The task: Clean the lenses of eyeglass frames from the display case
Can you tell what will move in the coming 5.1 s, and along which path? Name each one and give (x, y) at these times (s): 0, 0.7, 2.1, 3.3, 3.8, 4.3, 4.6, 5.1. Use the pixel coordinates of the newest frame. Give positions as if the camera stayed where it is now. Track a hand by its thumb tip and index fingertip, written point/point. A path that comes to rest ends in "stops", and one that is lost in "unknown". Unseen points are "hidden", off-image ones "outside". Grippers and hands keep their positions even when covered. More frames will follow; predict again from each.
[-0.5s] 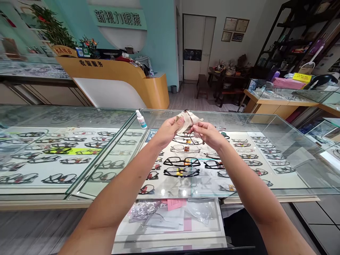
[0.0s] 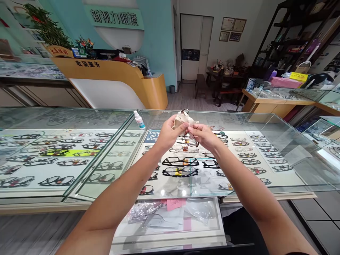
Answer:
cream cleaning cloth: (182, 120) (185, 120) (188, 127) (192, 128) (189, 128) (187, 127) (191, 128) (191, 128)
dark brown eyeglasses with yellow tag: (186, 120) (187, 123) (193, 120) stops
left hand: (191, 123)/(185, 122) (188, 122)/(186, 120) (192, 122)/(193, 127) (200, 135)/(197, 131) (199, 129)/(195, 129) (192, 121)/(194, 124) (194, 126)/(197, 123) (201, 134)/(197, 130)
right hand: (187, 128)/(186, 133) (188, 126)/(188, 132) (194, 118)/(193, 122) (195, 116)/(195, 121) (192, 119)/(191, 123) (191, 119)/(190, 124) (194, 118)/(192, 123) (192, 116)/(191, 122)

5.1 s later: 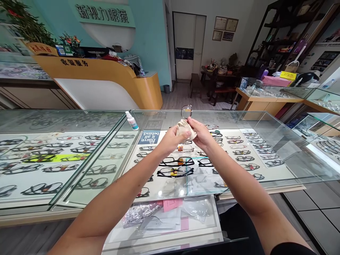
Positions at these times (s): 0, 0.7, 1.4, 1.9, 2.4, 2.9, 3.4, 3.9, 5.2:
cream cleaning cloth: (184, 128) (185, 129) (181, 129) (150, 112) (151, 119) (148, 124) (144, 133) (144, 133) hidden
dark brown eyeglasses with yellow tag: (188, 118) (187, 120) (187, 120) (197, 111) (196, 113) (192, 115) (189, 129) (191, 125) (197, 61)
left hand: (195, 134)/(191, 129) (188, 126)/(191, 126) (185, 123)/(189, 127) (154, 105)/(158, 106) (153, 118)/(157, 117) (158, 123)/(152, 115) (185, 132)/(181, 114) (187, 131)/(178, 118) (181, 76)/(163, 42)
right hand: (185, 116)/(185, 122) (188, 117)/(186, 124) (186, 118)/(185, 126) (198, 109)/(197, 115) (198, 110)/(197, 116) (195, 112)/(196, 120) (188, 128)/(192, 134) (198, 117)/(196, 124) (219, 76)/(225, 53)

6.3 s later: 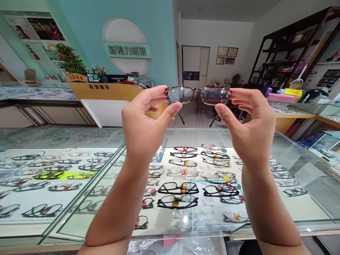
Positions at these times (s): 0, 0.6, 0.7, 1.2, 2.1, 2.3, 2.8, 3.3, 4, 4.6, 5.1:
left hand: (185, 105)/(170, 88) (188, 103)/(172, 88) (188, 103)/(172, 88) (189, 105)/(172, 90) (187, 105)/(169, 89) (188, 104)/(170, 89) (188, 106)/(170, 89) (191, 106)/(171, 90) (190, 108)/(172, 92) (176, 112)/(158, 83) (186, 115)/(162, 84)
right hand: (220, 106)/(226, 93) (217, 106)/(226, 94) (218, 105)/(225, 94) (219, 106)/(226, 91) (217, 107)/(223, 94) (217, 106)/(222, 93) (218, 106)/(221, 92) (219, 107)/(221, 92) (221, 106)/(219, 91) (217, 102)/(225, 81) (213, 106)/(219, 84)

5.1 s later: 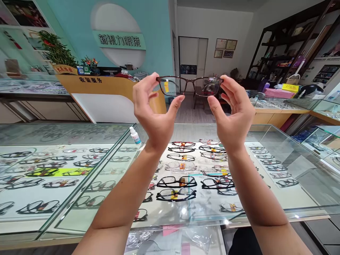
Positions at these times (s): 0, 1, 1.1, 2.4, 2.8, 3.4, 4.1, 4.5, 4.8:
dark brown eyeglasses with yellow tag: (190, 85) (194, 90) (194, 90) (196, 93) (200, 109) (206, 100) (209, 109) (231, 124) (231, 141)
left hand: (183, 108)/(158, 75) (189, 109)/(162, 73) (188, 110)/(160, 74) (189, 109)/(170, 75) (198, 122)/(192, 85) (204, 105)/(196, 110) (212, 110)/(201, 113) (224, 123)/(214, 125) (224, 140)/(218, 143)
right hand: (211, 99)/(218, 75) (231, 88)/(222, 87) (231, 88)/(223, 87) (220, 94)/(217, 93) (200, 111)/(200, 115) (203, 103)/(202, 106) (203, 112)/(206, 117) (218, 126)/(223, 126) (233, 131)/(245, 138)

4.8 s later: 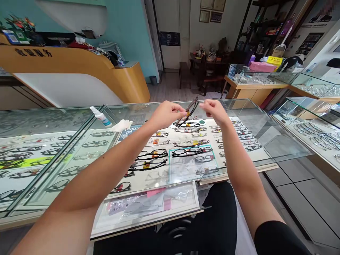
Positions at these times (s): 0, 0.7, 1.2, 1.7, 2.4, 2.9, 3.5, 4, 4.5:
dark brown eyeglasses with yellow tag: (189, 113) (192, 126) (190, 125) (190, 125) hidden hidden hidden hidden hidden
thin eyeglasses with pink temples: (185, 118) (185, 118) (189, 118) (188, 116) (156, 111) (160, 113) (162, 114) (164, 116) (158, 112)
left hand: (189, 114)/(186, 118) (186, 135)/(186, 137) (186, 130)/(186, 129) (183, 120)/(179, 122) (150, 114)/(151, 117) (154, 118)/(154, 118) (158, 121)/(155, 122) (158, 121)/(156, 122) (155, 118)/(152, 120)
right hand: (196, 104)/(210, 111) (206, 100)/(218, 110) (205, 100)/(216, 111) (211, 97)/(222, 109) (149, 118)/(158, 121) (158, 119)/(164, 123) (165, 112)/(176, 104) (164, 117)/(173, 101) (173, 119)/(172, 104)

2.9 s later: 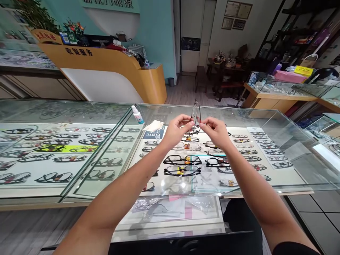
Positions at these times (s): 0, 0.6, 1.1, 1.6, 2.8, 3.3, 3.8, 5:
thin eyeglasses with pink temples: (196, 117) (196, 119) (198, 120) (192, 116) (207, 111) (206, 111) (205, 112) (201, 115)
small white spray bottle: (138, 115) (138, 115) (138, 115) (138, 115) (138, 115) (138, 115) (138, 115) (172, 120)
left hand: (197, 123)/(192, 122) (198, 125)/(192, 126) (199, 126)/(193, 126) (197, 122)/(190, 123) (223, 158)/(208, 166) unknown
right hand: (199, 123)/(202, 128) (205, 117)/(215, 110) (201, 122)/(211, 107) (207, 125)/(208, 109) (198, 123)/(196, 114) (197, 125)/(195, 115) (196, 126)/(193, 117) (197, 123)/(193, 125)

